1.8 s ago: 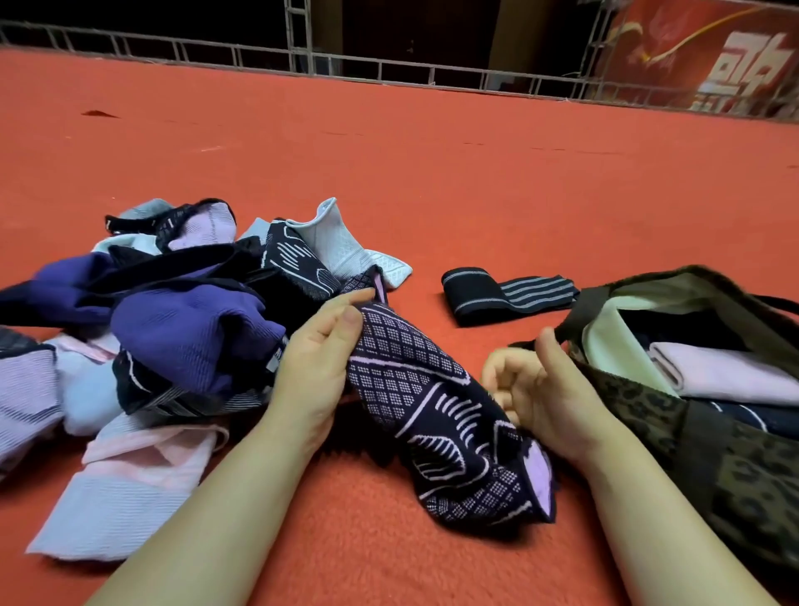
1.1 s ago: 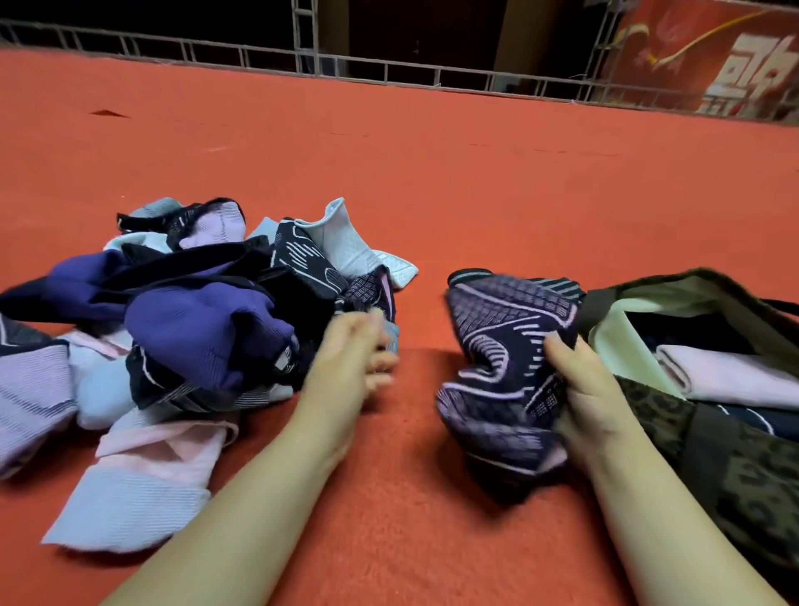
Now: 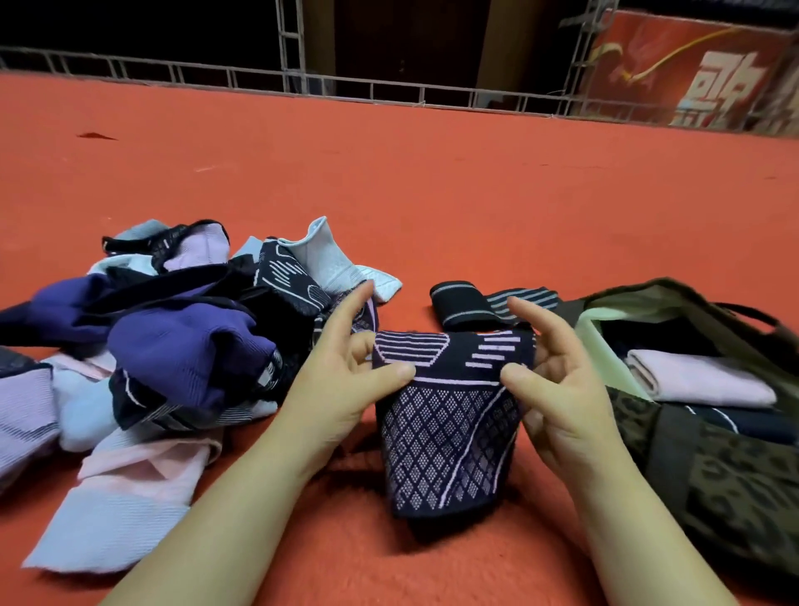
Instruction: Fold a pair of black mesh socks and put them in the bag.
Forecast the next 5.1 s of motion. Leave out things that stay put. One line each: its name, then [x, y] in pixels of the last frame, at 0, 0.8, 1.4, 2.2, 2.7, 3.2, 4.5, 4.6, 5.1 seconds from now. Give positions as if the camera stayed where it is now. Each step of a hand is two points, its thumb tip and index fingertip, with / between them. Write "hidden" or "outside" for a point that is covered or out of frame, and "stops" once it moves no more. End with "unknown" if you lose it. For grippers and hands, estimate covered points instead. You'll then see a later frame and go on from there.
black and lilac mesh sock: [449, 412] [490, 459] [486, 457] [622, 559] [595, 455] [508, 483] [450, 483] [452, 486] [448, 491]
left hand: [416, 377]/[383, 287] [425, 364]/[435, 362] [451, 354]/[454, 331] [465, 248]/[443, 239] [454, 338]/[461, 331] [455, 444]/[410, 347] [418, 533]/[408, 498] [420, 529]/[392, 514] [403, 450]/[386, 460]
right hand: [486, 379]/[497, 307] [483, 389]/[510, 308] [488, 458]/[519, 300] [535, 251]/[602, 267] [598, 144]/[622, 118] [540, 347]/[554, 315] [484, 528]/[514, 508] [488, 540]/[524, 516] [478, 453]/[504, 448]

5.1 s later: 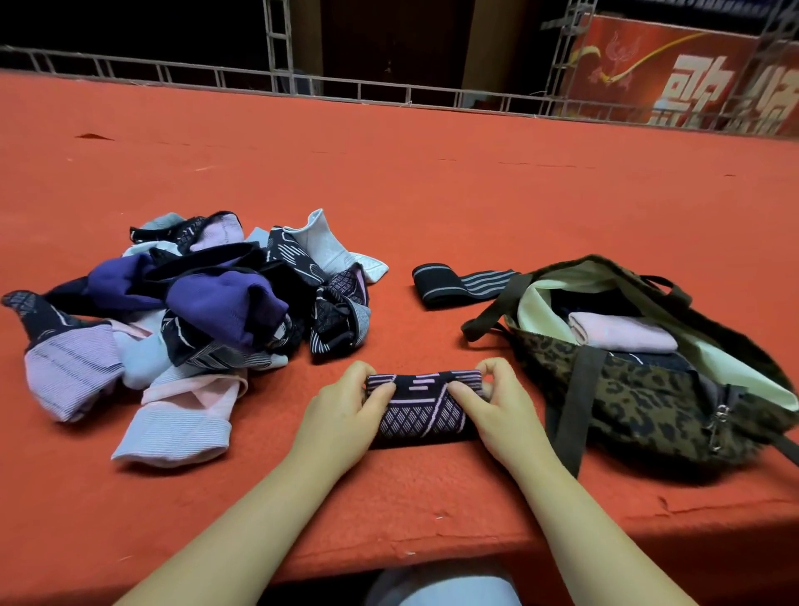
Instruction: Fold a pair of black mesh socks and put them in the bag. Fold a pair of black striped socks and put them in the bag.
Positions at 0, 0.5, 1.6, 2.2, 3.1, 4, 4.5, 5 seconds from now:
black and lilac mesh sock: [422, 406] [445, 386] [649, 368] [636, 354] stops
black band with gray stripes: [462, 285] [462, 285] [462, 285] [462, 285] [441, 299] [451, 321] [398, 377] [407, 383]
left hand: [389, 382]/[376, 390] [413, 355]/[406, 374] [617, 342]/[600, 349] [389, 339]/[396, 343] [438, 294]/[415, 227] [459, 368]/[463, 357] [340, 336]/[397, 375] [390, 385]/[406, 371]
right hand: [446, 385]/[466, 382] [486, 357]/[479, 365] [672, 331]/[691, 332] [423, 288]/[429, 283] [459, 132]/[459, 91] [490, 178]/[484, 193] [411, 357]/[391, 332] [470, 314]/[448, 319]

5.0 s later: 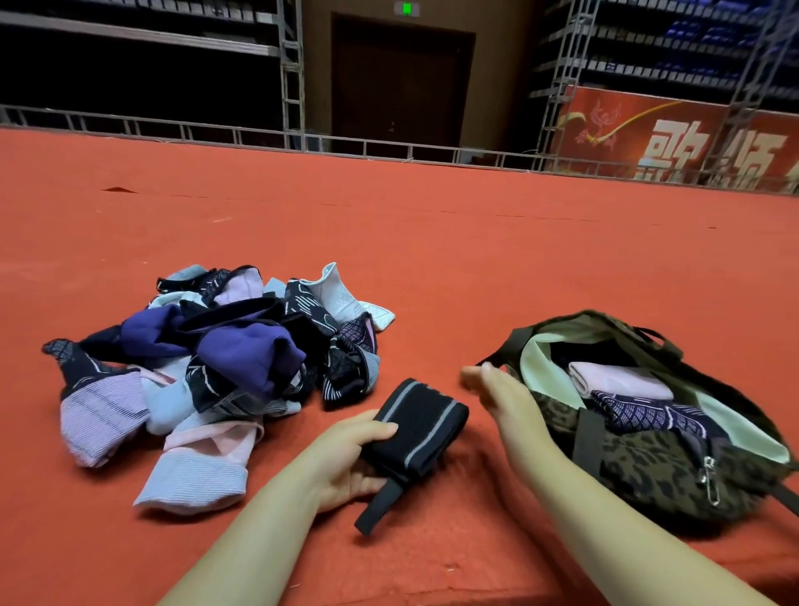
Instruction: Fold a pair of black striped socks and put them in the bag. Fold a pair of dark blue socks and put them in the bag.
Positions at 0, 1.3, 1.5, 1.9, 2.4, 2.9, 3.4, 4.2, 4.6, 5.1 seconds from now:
black band with gray stripes: [415, 431] [615, 341] [603, 336] [592, 357] [605, 351] [597, 347] stops
dark blue sock: [251, 356] [251, 356] [251, 356] [251, 356] [251, 356] [251, 356] [251, 356] [391, 387] [393, 404] [395, 384]
left hand: [400, 432]/[414, 419] [602, 333]/[593, 341] [586, 320]/[567, 325] [580, 332]/[548, 340] [577, 334]/[555, 340] [432, 388]/[428, 393] [272, 332]/[266, 343] [389, 337]/[377, 350] [372, 337]/[383, 363] [359, 351]/[349, 349]
right hand: [474, 364]/[454, 369] [645, 317]/[644, 331] [628, 314]/[630, 330] [613, 335]/[625, 350] [631, 336]/[645, 357] [456, 351]/[464, 365] [320, 359]/[317, 355] [388, 323]/[361, 346] [414, 350]/[436, 370] [452, 339]/[472, 367]

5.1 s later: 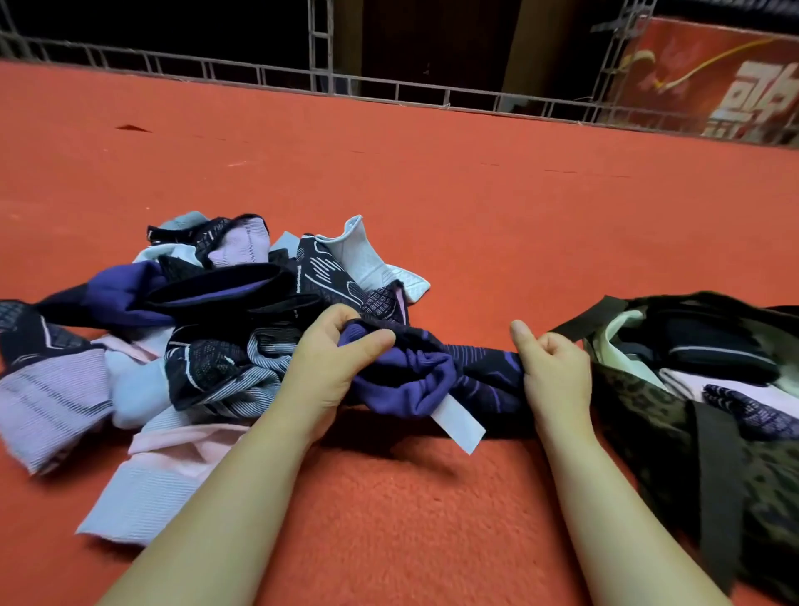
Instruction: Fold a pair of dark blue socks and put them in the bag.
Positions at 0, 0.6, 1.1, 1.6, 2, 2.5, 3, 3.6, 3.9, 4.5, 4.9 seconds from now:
dark blue sock: [431, 375] [440, 368] [448, 403] [475, 378] [464, 402] [491, 401] [447, 404] [490, 427] [511, 259] [482, 481] [471, 483]
left hand: [390, 339]/[375, 333] [399, 329]/[386, 339] [440, 381]/[429, 375] [426, 343]/[413, 320] [381, 314]/[362, 268] [405, 324]/[401, 326] [406, 346]/[415, 303] [464, 390]/[428, 290] [458, 254]/[432, 174] [440, 530]/[442, 438] [425, 507]/[421, 480]
right hand: [511, 323]/[537, 363] [466, 319]/[477, 365] [486, 325]/[412, 368] [520, 315]/[466, 337] [541, 374]/[467, 377] [535, 329]/[474, 318] [502, 341]/[474, 306] [547, 324]/[528, 322] [554, 196]/[549, 186] [498, 501]/[493, 436] [491, 524]/[501, 483]

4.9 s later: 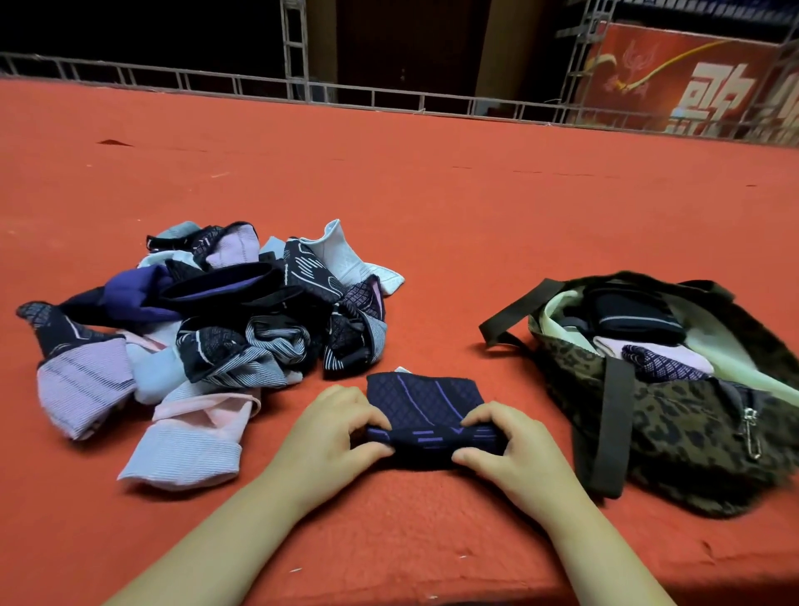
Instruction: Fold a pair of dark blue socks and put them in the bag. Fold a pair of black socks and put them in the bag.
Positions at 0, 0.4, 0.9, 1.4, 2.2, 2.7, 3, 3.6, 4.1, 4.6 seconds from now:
dark blue sock: [427, 419] [431, 437] [425, 438] [461, 416] [666, 354] [680, 347] stops
black sock with white lines: [311, 270] [311, 270] [311, 270] [311, 270] [311, 270] [311, 270] [311, 270] [324, 274] [387, 261] [407, 305]
left hand: [396, 447]/[394, 428] [397, 420]/[380, 423] [394, 415]/[374, 408] [421, 388]/[433, 397] [628, 345]/[610, 357] [539, 313]/[530, 323] [384, 319]/[375, 330] [324, 255]/[314, 271] [397, 98]/[383, 133] [365, 162]/[346, 162]
right hand: [449, 458]/[456, 425] [461, 427]/[477, 434] [465, 412]/[484, 424] [497, 389]/[501, 398] [688, 351]/[718, 365] [650, 304]/[676, 288] [442, 323]/[459, 314] [388, 314]/[398, 325] [436, 235]/[438, 211] [446, 244]/[448, 266]

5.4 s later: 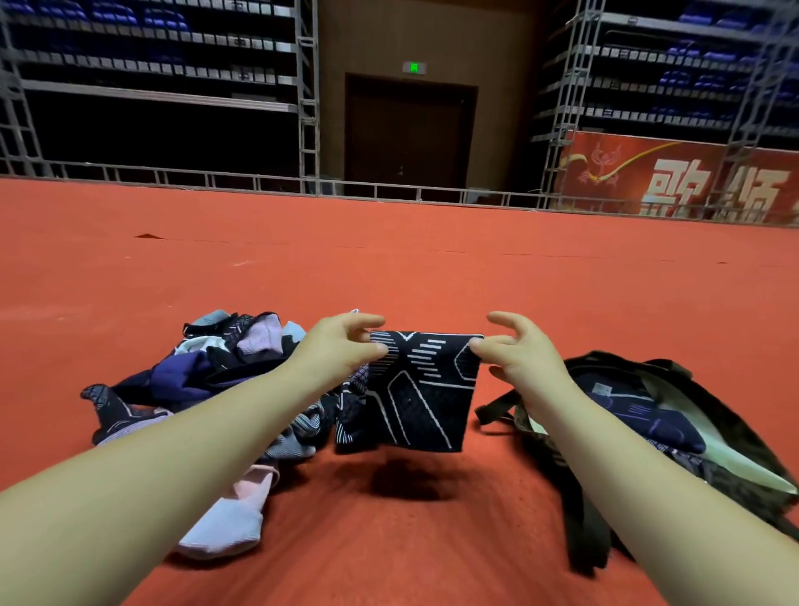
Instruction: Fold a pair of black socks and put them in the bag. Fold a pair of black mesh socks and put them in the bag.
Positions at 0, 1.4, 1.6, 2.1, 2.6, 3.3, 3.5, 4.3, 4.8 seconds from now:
black sock with white lines: [421, 387] [428, 503] [426, 507] [509, 424] [643, 380] [625, 389] [608, 382] stops
black and gray mesh sock: [353, 422] [353, 422] [353, 422] [353, 422] [353, 422] [353, 422] [353, 422] [353, 422] [376, 415]
left hand: [383, 348]/[385, 318] [392, 480]/[378, 478] [396, 499]/[385, 490] [489, 404]/[490, 411] [611, 371]/[616, 371] [582, 367]/[581, 384] [526, 374]/[528, 383] [344, 397]/[347, 400] [367, 399]/[368, 390]
right hand: [469, 339]/[479, 317] [451, 472]/[460, 462] [449, 475]/[459, 477] [540, 416]/[545, 404] [673, 375]/[697, 372] [642, 372]/[646, 377] [593, 353]/[601, 366] [365, 389]/[372, 403] [399, 395]/[401, 396]

